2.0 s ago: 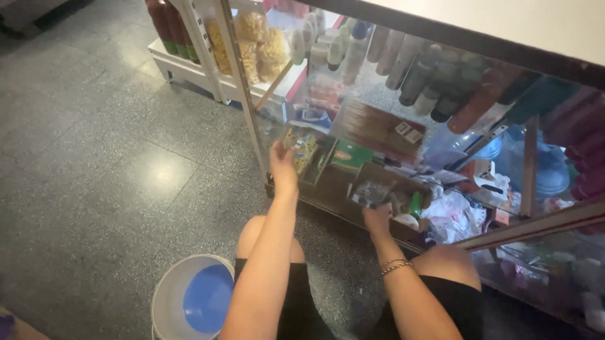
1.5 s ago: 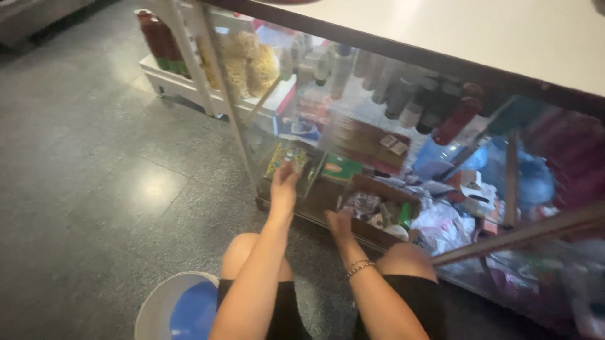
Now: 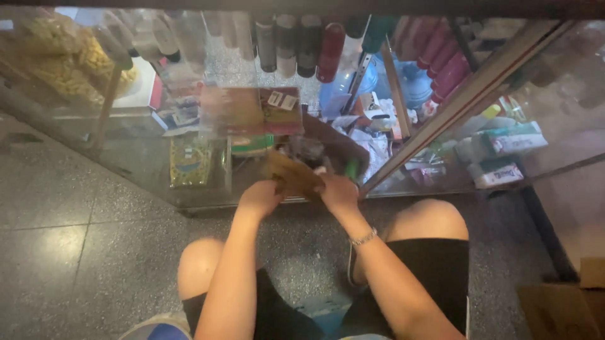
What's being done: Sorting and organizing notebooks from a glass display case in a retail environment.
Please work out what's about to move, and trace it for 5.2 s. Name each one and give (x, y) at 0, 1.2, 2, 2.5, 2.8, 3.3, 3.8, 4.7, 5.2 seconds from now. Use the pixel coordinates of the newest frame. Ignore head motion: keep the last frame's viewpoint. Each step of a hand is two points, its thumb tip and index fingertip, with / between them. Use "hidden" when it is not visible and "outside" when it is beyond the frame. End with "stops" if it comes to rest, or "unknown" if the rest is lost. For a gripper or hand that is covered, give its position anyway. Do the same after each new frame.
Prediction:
cardboard box of small items: (317, 159) (277, 237) (260, 230) (278, 225) stops
green Gloria notebook: (251, 144) (251, 144) (251, 144) (249, 122) (241, 120) (259, 119) (336, 187) (314, 312) (330, 319)
left hand: (284, 194)/(280, 194) (276, 227)/(273, 226) (279, 232)/(285, 233) (284, 220)/(289, 220) (279, 214)/(283, 218) (271, 206)/(270, 206) (271, 199)/(262, 202) (273, 337)/(261, 330) (305, 294)/(303, 285)
right hand: (319, 190)/(318, 184) (282, 257)/(282, 258) (283, 164)/(285, 166) (264, 139)/(264, 139) (256, 124)/(253, 133) (279, 147)/(278, 131) (356, 204)/(361, 201) (333, 256)/(320, 246) (333, 239)/(330, 206)

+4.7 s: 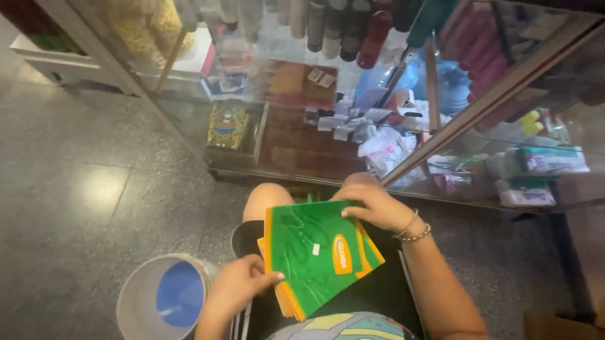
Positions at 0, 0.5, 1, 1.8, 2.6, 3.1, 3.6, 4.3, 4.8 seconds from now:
green Gloria notebook: (317, 253) (330, 251) (368, 197) (394, 146) (387, 106) (387, 106) (387, 106) hidden hidden
green Gloria notebook: hidden (294, 308) (321, 269) (317, 263) (339, 269) (340, 264) (343, 194) (388, 104) (381, 104)
green Gloria notebook: hidden hidden hidden hidden hidden hidden (335, 279) (338, 265) (330, 237)
left hand: (279, 269)/(270, 265) (312, 234)/(312, 230) (328, 230)/(304, 211) (318, 250)/(318, 220) (347, 232)/(352, 218) (348, 230)/(341, 226) (304, 180)/(307, 181) (340, 246)/(333, 224) (319, 209)/(320, 203)
right hand: (341, 215)/(331, 207) (343, 195)/(346, 168) (386, 204)/(386, 192) (409, 152)/(413, 149) (386, 180)/(387, 168) (380, 216)/(376, 212) (389, 217)/(381, 194) (417, 118)/(414, 117) (386, 145)/(392, 136)

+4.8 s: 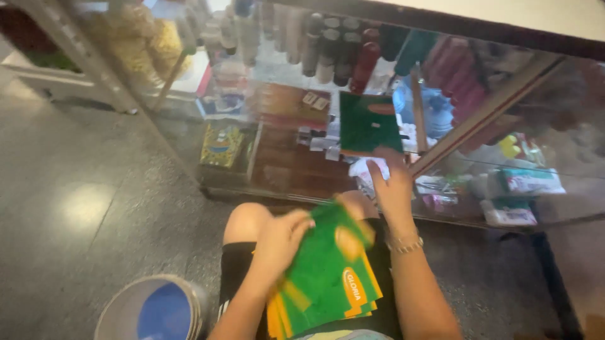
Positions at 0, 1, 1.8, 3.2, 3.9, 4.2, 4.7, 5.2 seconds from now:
green Gloria notebook: (321, 250) (372, 124) (372, 125) (372, 125) (372, 125) (372, 125) hidden hidden
green Gloria notebook: (326, 302) (326, 302) (315, 180) (329, 197) (306, 199) (329, 182) (372, 122) (371, 127)
green Gloria notebook: hidden hidden (324, 290) (324, 290) (324, 290) (324, 290) (324, 290) (327, 233)
left hand: (310, 223)/(312, 217) (315, 220)/(317, 210) (282, 172)/(286, 169) (305, 173)/(314, 181) (284, 186)/(294, 191) (286, 177)/(293, 181) (345, 228)/(345, 221) (311, 193)/(313, 188)
right hand: (375, 162)/(380, 154) (400, 131)/(402, 129) (366, 192)/(355, 183) (352, 192)/(344, 191) (359, 191)/(346, 182) (376, 209)/(358, 186) (397, 130)/(401, 127) (379, 171)/(370, 162)

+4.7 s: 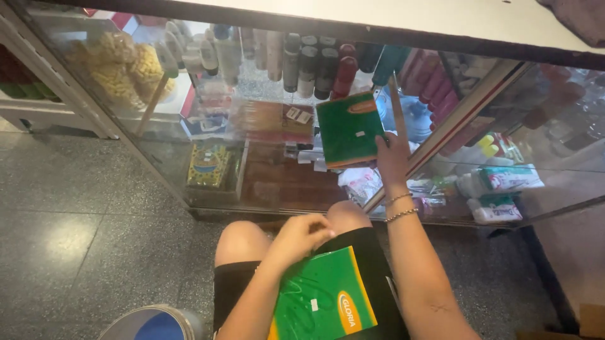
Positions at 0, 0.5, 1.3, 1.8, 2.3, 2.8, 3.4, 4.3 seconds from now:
green Gloria notebook: (320, 297) (314, 242) (283, 186) (353, 130) (349, 133) (349, 133) hidden hidden
green Gloria notebook: hidden (311, 310) (311, 310) (317, 299) (317, 236) (280, 178) (350, 129) (348, 133)
green Gloria notebook: hidden hidden hidden hidden (309, 304) (309, 304) (313, 294) (283, 186)
left hand: (333, 236)/(333, 229) (297, 203)/(299, 198) (252, 187)/(259, 181) (322, 271)/(328, 254) (290, 206)/(293, 198) (250, 189)/(249, 184) (314, 271)/(322, 254) (258, 188)/(257, 180)
right hand: (375, 136)/(379, 133) (361, 176)/(352, 168) (324, 206)/(326, 203) (379, 142)/(384, 142) (371, 170)/(363, 173) (321, 201)/(319, 194) (379, 155)/(378, 151) (343, 205)/(332, 195)

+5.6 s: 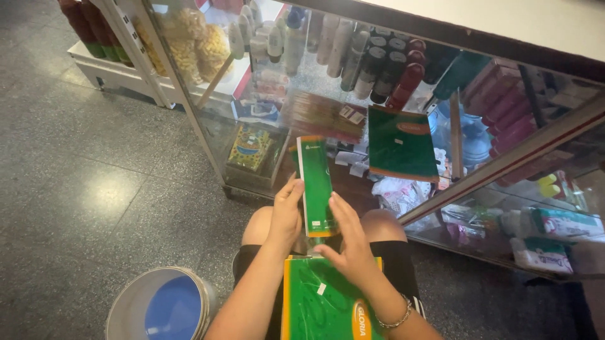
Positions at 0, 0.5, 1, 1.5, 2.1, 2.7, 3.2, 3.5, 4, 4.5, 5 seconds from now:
green Gloria notebook: (317, 187) (335, 184) (333, 181) (333, 181) (331, 180) (364, 171) (409, 140) stops
green Gloria notebook: (331, 300) (331, 300) (331, 300) (331, 300) (331, 300) (331, 300) (340, 296) (344, 287) (328, 174) (310, 187) (349, 173)
left hand: (302, 182)/(310, 182) (296, 178)/(304, 175) (294, 176)/(303, 175) (293, 177)/(299, 177) (296, 185)/(291, 162) (313, 191)/(309, 177) (342, 278)/(351, 261) (341, 260)/(346, 256) (298, 179)/(293, 169) (313, 186)/(311, 171) (315, 199)/(322, 171)
right hand: (315, 247)/(330, 200) (383, 205)/(367, 191) (380, 204)/(364, 193) (382, 202)/(363, 193) (374, 214)/(354, 203) (376, 216)/(371, 236) (420, 163)/(412, 168) (429, 172)/(407, 188) (355, 215)/(357, 204) (343, 230)/(343, 224) (371, 224)/(373, 218)

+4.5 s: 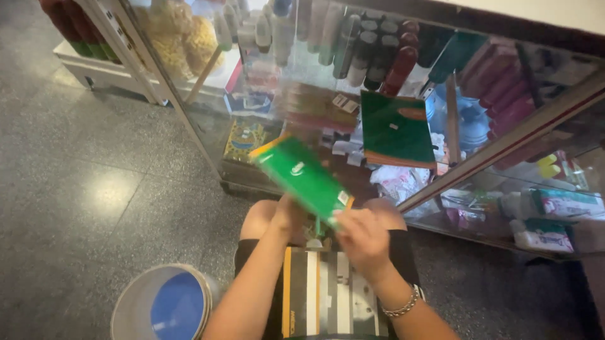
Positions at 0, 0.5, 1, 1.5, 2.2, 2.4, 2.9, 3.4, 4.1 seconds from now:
green Gloria notebook: (302, 179) (340, 163) (400, 125) stops
white owl cover notebook: (331, 293) (331, 293) (338, 289) (348, 265) (339, 202) (323, 174) (317, 170) (325, 182) (324, 195)
left hand: (307, 178)/(304, 163) (308, 191)/(314, 162) (340, 271)/(348, 255) (339, 241)/(346, 236) (309, 185)/(310, 175) (294, 175)/(287, 165) (287, 170)/(281, 160) (294, 171)/(296, 167) (298, 171)/(306, 174)
right hand: (338, 221)/(337, 215) (365, 214)/(366, 208) (422, 154)/(424, 159) (420, 174)/(441, 163) (401, 191)/(382, 192) (345, 204)/(345, 194) (361, 195)/(345, 194) (359, 198)/(352, 193) (355, 199)/(349, 197)

